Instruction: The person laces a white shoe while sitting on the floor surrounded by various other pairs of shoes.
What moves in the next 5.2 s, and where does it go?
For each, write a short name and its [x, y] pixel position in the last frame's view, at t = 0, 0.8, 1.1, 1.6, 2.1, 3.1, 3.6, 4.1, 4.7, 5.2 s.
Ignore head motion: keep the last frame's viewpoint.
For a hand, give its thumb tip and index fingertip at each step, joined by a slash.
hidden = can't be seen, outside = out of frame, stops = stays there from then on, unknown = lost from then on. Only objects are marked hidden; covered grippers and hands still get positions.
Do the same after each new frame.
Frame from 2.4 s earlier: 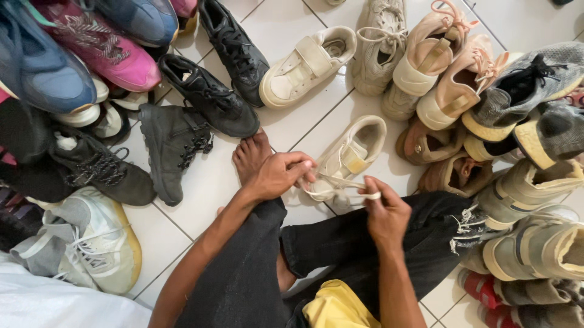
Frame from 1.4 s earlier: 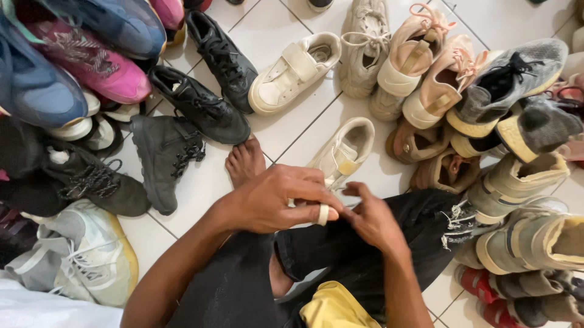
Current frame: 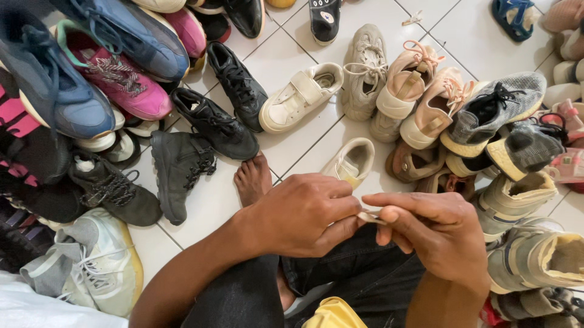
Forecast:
white sneaker with velcro strap: [350, 164] [350, 164] [350, 164] [350, 164] [350, 164] [350, 166] [348, 164] [346, 163] [360, 174] [355, 174]
left hand: [360, 222]/[343, 216] [362, 227]/[344, 221] [372, 217]/[370, 208] [371, 220]/[384, 197] [373, 220]/[373, 215] [370, 224]/[376, 217] [371, 223]/[375, 215] [373, 225]/[376, 222] [373, 224]/[376, 222] [369, 222]/[373, 215]
right hand: [384, 209]/[367, 198] [380, 202]/[369, 212] [389, 188]/[373, 194] [387, 195]/[369, 192] [402, 205]/[381, 177] [339, 223]/[336, 215] [338, 223]/[331, 222] [335, 218]/[331, 226] [332, 205]/[330, 209] [339, 206]/[339, 207]

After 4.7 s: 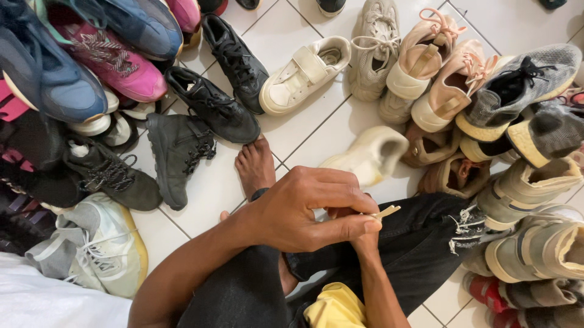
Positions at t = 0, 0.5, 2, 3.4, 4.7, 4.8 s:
white sneaker with velcro strap: [365, 159] [360, 159] [349, 161] [350, 164] [354, 161] [354, 161]
white shoelace: [383, 213] [380, 209] [374, 240] [358, 199] [344, 192] [343, 193]
left hand: [375, 224]/[379, 220] [371, 222]/[376, 213] [366, 250]/[374, 239] [316, 190]/[312, 197] [337, 183]/[338, 182] [337, 183]/[339, 182]
right hand: [335, 192]/[334, 195] [343, 192]/[342, 193] [343, 209]/[352, 205] [392, 201]/[398, 185] [351, 188]/[352, 190] [352, 189]/[350, 190]

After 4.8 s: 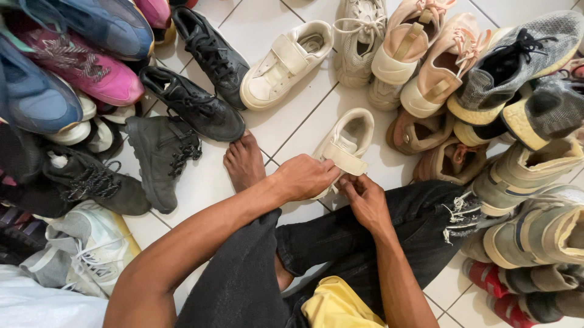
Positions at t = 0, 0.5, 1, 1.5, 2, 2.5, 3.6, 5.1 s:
left hand: [327, 176]/[329, 174] [328, 177]/[332, 174] [327, 178]/[329, 177] [327, 181]/[328, 179] [323, 179]/[332, 177] [323, 176]/[335, 174] [321, 181]/[329, 170] [312, 169]/[316, 164]
right hand: [342, 181]/[341, 181] [341, 182]/[340, 180] [339, 181]/[338, 181] [341, 183]/[338, 181] [341, 183]/[339, 180] [339, 180]/[340, 181] [343, 186]/[343, 188] [366, 180]/[369, 187]

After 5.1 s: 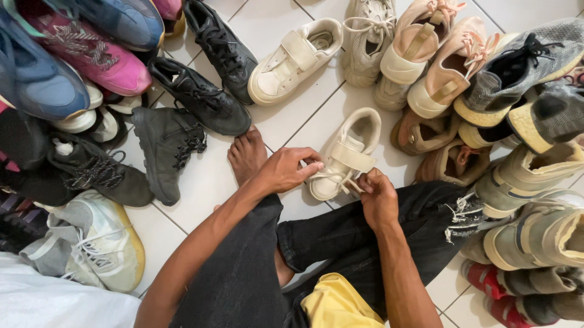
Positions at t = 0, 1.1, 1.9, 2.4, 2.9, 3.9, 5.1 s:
left hand: [317, 165]/[321, 161] [306, 178]/[313, 169] [297, 175]/[316, 169] [307, 176]/[313, 163] [312, 172]/[317, 170] [316, 182]/[324, 181] [312, 183]/[323, 175]
right hand: [370, 178]/[374, 185] [352, 185]/[351, 186] [366, 181]/[358, 185] [366, 181]/[360, 187] [368, 178]/[362, 181] [366, 178]/[364, 183] [352, 193]/[347, 189]

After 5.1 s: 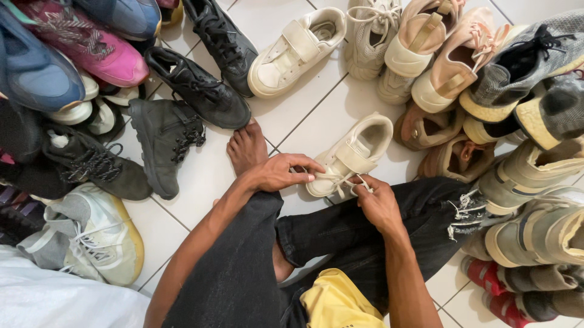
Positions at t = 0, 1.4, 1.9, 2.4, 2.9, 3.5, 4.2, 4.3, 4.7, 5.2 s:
white shoelace: [339, 180] [336, 182] [335, 182] [335, 182] [337, 183] [334, 187] [332, 183] [328, 185] [323, 184] [325, 180]
left hand: [313, 179]/[325, 171] [309, 169]/[317, 160] [309, 168]/[316, 160] [309, 168]/[315, 161] [308, 168]/[315, 161] [310, 168]/[317, 161] [326, 180]/[332, 175] [324, 177]/[330, 171] [317, 193]/[325, 175] [313, 171]/[313, 171]
right hand: [354, 189]/[349, 184] [346, 189]/[342, 196] [344, 182]/[345, 191] [343, 182]/[345, 192] [348, 185]/[347, 193] [332, 202]/[334, 200] [343, 180]/[338, 173] [337, 191]/[332, 181] [326, 188]/[321, 188] [335, 189]/[328, 193]

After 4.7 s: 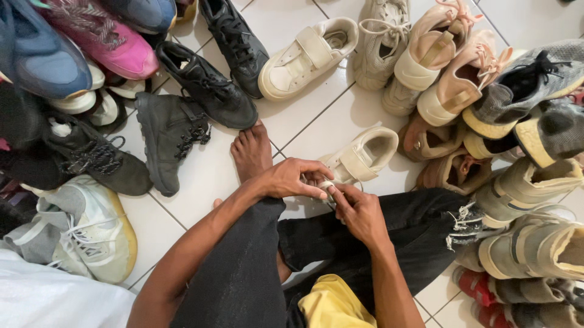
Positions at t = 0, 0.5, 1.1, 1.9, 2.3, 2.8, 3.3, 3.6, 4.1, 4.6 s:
white shoelace: [328, 188] [330, 184] [337, 188] [345, 194] [342, 210] [332, 202] [323, 200] stops
left hand: [323, 196]/[331, 180] [320, 175]/[319, 175] [328, 186]/[322, 191] [333, 219]/[327, 220] [332, 208]/[326, 210] [327, 188]/[327, 189] [320, 169]/[319, 169] stops
right hand: [331, 192]/[326, 192] [339, 194]/[332, 197] [340, 196]/[334, 202] [333, 230]/[330, 206] [339, 228]/[342, 229] [337, 203]/[338, 196] [341, 182]/[340, 178] [339, 177]/[338, 175] [342, 179]/[339, 174] [335, 176]/[334, 171]

